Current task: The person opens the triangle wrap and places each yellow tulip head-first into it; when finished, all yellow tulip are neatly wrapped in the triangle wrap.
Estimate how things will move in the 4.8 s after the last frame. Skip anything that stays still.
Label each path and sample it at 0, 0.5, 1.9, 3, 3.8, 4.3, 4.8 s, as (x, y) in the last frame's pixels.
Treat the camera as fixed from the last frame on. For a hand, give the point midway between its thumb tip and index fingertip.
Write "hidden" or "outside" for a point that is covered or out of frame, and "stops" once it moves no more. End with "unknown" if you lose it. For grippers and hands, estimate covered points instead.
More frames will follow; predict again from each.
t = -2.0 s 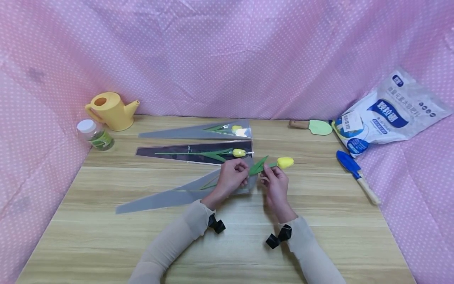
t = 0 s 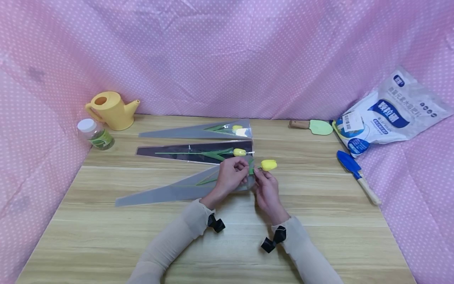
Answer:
left hand: (248, 169) (248, 167) (226, 174) stops
right hand: (254, 169) (255, 169) (262, 164) (271, 162) (267, 169) stops

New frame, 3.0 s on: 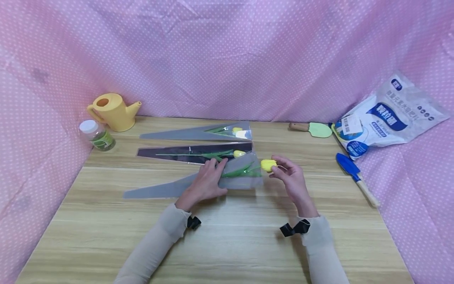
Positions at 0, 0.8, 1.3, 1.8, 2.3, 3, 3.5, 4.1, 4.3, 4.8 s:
yellow tulip with green leaves: (234, 174) (230, 176) (228, 176) (227, 175) (226, 174) (226, 175) (224, 176) (218, 177) (216, 178) (215, 179)
right hand: (271, 164) (266, 170) (266, 171) (265, 168) (257, 174) (268, 167) (267, 167) (258, 168) stops

